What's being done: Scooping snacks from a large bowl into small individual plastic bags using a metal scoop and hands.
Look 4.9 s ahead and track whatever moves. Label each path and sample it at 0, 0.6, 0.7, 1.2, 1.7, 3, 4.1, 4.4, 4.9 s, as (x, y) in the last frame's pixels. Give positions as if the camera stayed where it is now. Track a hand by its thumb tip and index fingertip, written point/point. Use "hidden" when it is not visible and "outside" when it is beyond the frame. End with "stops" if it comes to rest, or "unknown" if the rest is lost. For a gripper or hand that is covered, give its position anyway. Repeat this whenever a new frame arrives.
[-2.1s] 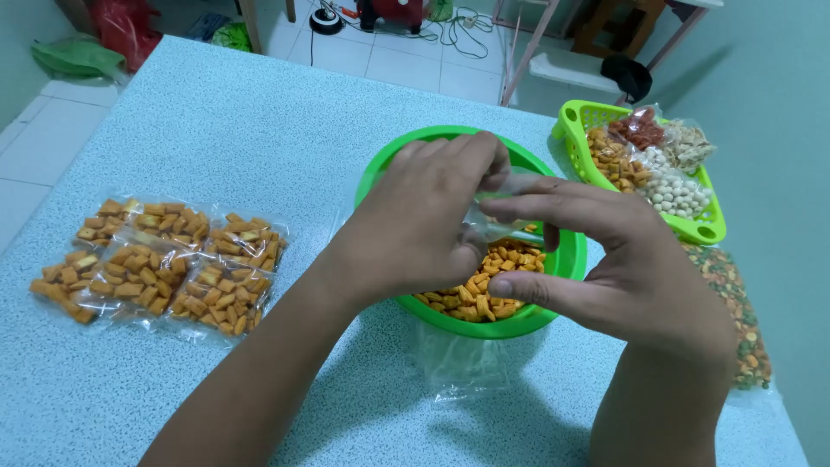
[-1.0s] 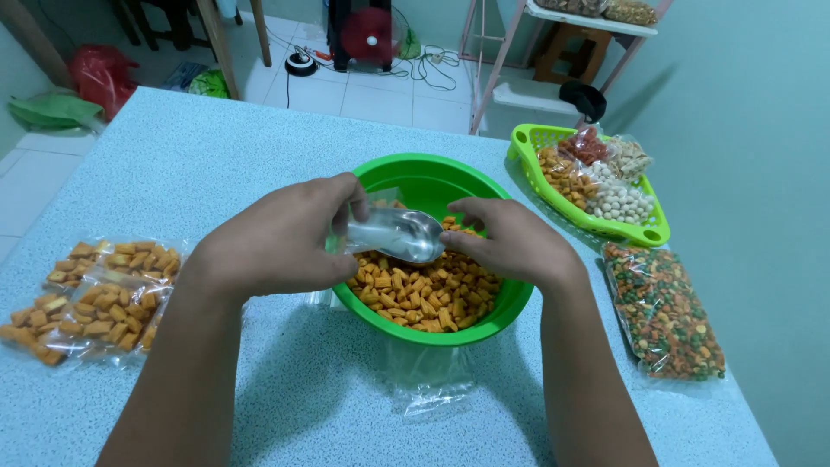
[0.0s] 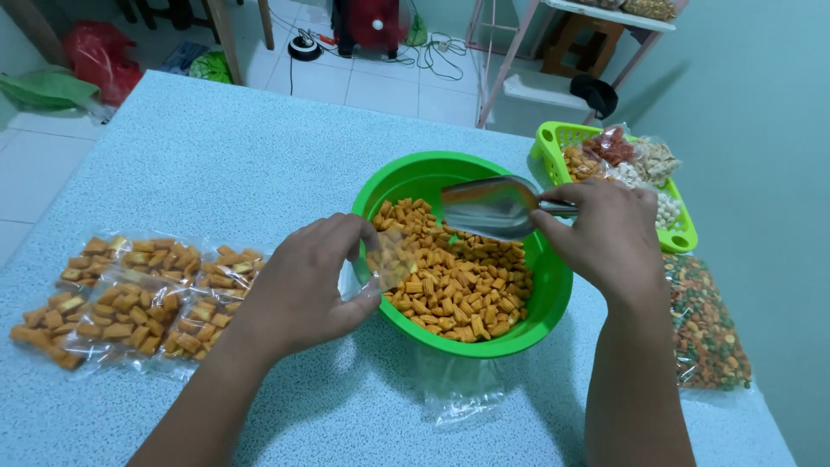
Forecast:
metal scoop: (502, 208) (480, 223) (469, 219) (484, 230) (505, 217) (493, 237) (480, 261) (478, 265) (496, 283)
small clear plastic bag: (375, 266) (369, 263) (370, 260) (369, 256) (373, 264) (374, 283) (373, 290) (371, 290) (377, 307)
left hand: (373, 287)/(374, 251) (373, 282)/(373, 243) (376, 283)/(375, 241) (381, 285)/(367, 227) (391, 303)/(368, 233) (368, 327)/(381, 250) (373, 327)/(386, 256) (372, 327)/(382, 254) (380, 344)/(386, 271)
right hand: (532, 213)/(539, 202) (508, 217)/(516, 214) (493, 211)/(502, 209) (514, 225)/(517, 226) (542, 216)/(539, 218) (541, 235)/(539, 237) (525, 258)/(530, 250) (527, 264)/(529, 252) (548, 277)/(550, 271)

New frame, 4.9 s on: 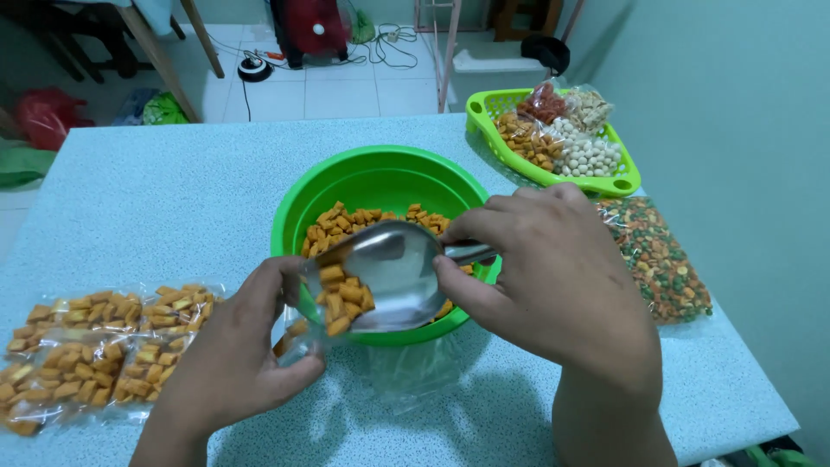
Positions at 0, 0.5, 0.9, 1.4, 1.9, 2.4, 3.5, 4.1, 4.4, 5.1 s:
metal scoop: (394, 274) (383, 321) (372, 321) (400, 271) (411, 227) (401, 266) stops
small clear plastic bag: (306, 318) (325, 364) (326, 368) (323, 364) (293, 353) (295, 363) (323, 391) (380, 372) (363, 355) (344, 346)
left hand: (314, 352)/(311, 281) (354, 392)/(328, 323) (354, 384)/(324, 337) (347, 381)/(319, 340) (320, 354)/(276, 329) (331, 361)/(279, 335) (309, 363)/(291, 369) (395, 410)/(374, 353) (356, 401)/(349, 375) (305, 376)/(322, 352)
right hand: (436, 258)/(450, 250) (432, 298)/(445, 281) (435, 315)/(432, 278) (462, 267)/(461, 230) (441, 209)/(455, 222) (313, 376)/(293, 336) (367, 416)/(350, 358) (383, 351)/(383, 344) (422, 321)/(428, 315) (389, 329)/(377, 308)

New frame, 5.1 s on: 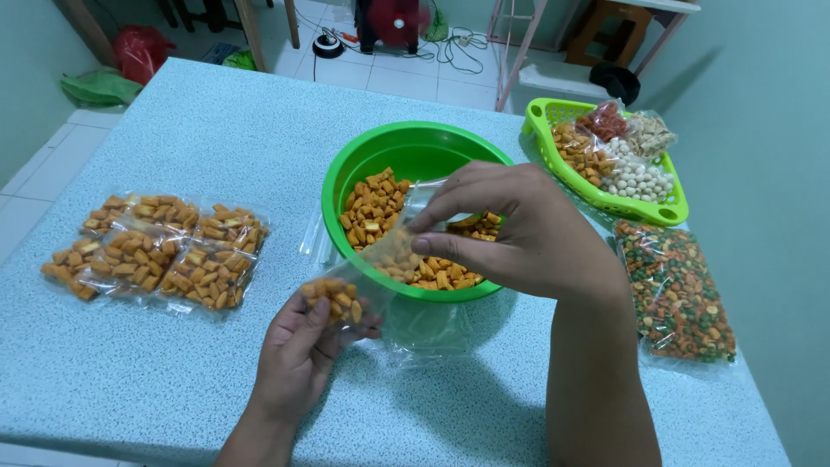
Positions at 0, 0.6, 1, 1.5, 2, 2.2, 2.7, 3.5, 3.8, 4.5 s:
metal scoop: (431, 195) (431, 195) (431, 195) (454, 200) (451, 199) (450, 200) (451, 199) (449, 193) (468, 177) (446, 205)
small clear plastic bag: (367, 275) (359, 277) (358, 277) (355, 259) stops
left hand: (323, 303)/(342, 288) (315, 299)/(330, 283) (309, 296)/(325, 279) (299, 291)/(315, 275) (295, 291)/(313, 274) (292, 290)/(313, 276) stops
right hand: (415, 252)/(408, 233) (412, 287)/(374, 227) (418, 296)/(379, 223) (484, 177)/(495, 155) (475, 199)/(486, 200) (473, 198)/(485, 197) (472, 200)/(483, 195) (472, 193)/(480, 176) (493, 174)/(505, 149) (469, 202)/(475, 181)

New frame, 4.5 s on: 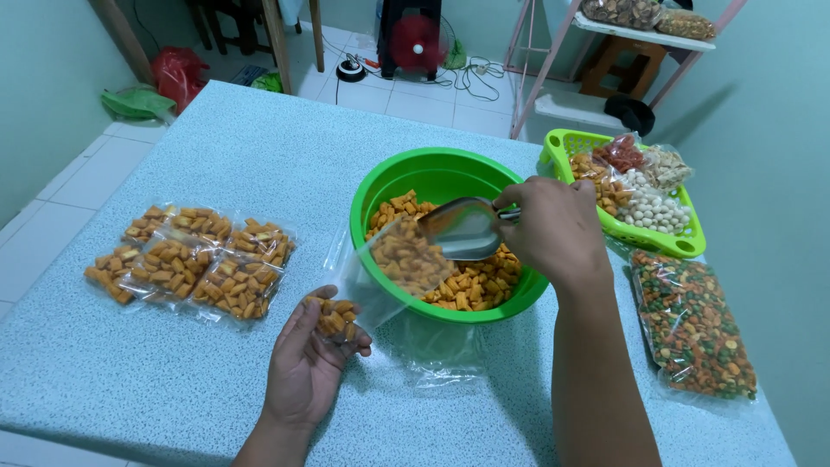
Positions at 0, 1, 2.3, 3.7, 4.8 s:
metal scoop: (468, 228) (464, 232) (521, 215) (503, 248) (503, 199)
small clear plastic bag: (376, 279) (375, 279) (374, 283) (377, 288) (391, 297)
right hand: (490, 227)/(496, 207) (488, 225)/(493, 222) (566, 210)/(559, 208) (547, 243)/(541, 219) (543, 201)/(549, 185)

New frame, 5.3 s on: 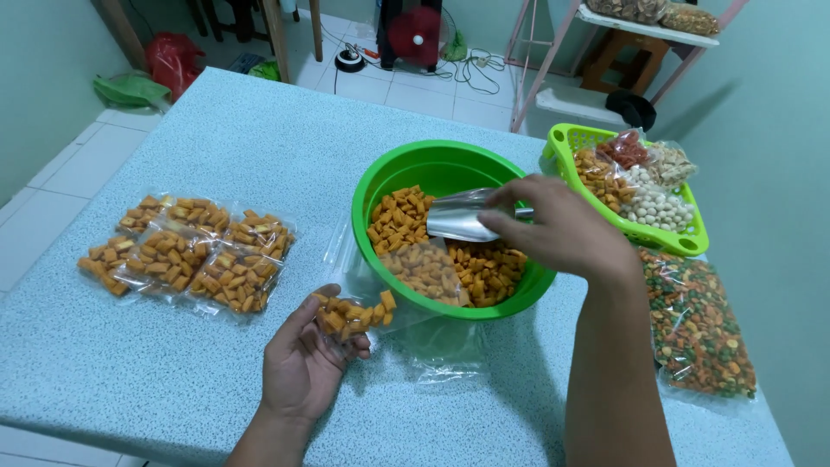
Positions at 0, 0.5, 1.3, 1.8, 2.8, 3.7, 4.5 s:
small clear plastic bag: (393, 291) (379, 287) (395, 291) (383, 280) (390, 281) (381, 294) (372, 285)
left hand: (314, 301)/(338, 292) (333, 311)/(355, 283) (382, 356)/(370, 303) (379, 343)/(370, 305) (359, 328)/(364, 288) (332, 299)/(358, 285) (324, 294)/(345, 286)
right hand: (481, 218)/(482, 209) (410, 272)/(407, 262) (412, 275)/(407, 261) (425, 262)/(418, 204) (448, 257)/(451, 245) (452, 323)/(424, 303) (498, 220)/(510, 203)

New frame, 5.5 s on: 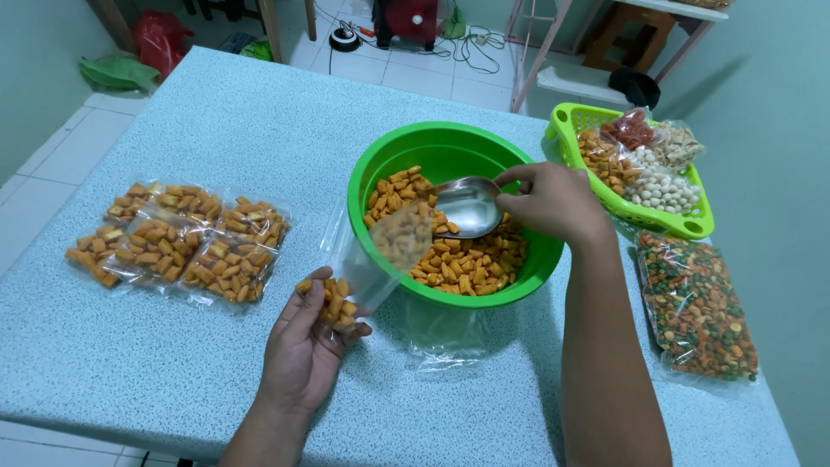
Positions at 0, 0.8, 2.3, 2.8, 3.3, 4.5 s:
metal scoop: (468, 208) (499, 207) (496, 248) (527, 215) (463, 215) (476, 221)
small clear plastic bag: (367, 265) (360, 267) (367, 287) (356, 268) (330, 264) (355, 257)
left hand: (318, 287)/(329, 273) (298, 288)/(305, 276) (321, 289)/(328, 277) (306, 283)/(323, 274) (331, 311)/(326, 260) (361, 323)/(345, 275)
right hand: (497, 196)/(491, 188) (540, 198)/(534, 188) (548, 232)/(540, 214) (577, 204)/(565, 198) (497, 214)/(496, 205) (393, 280)/(393, 184)

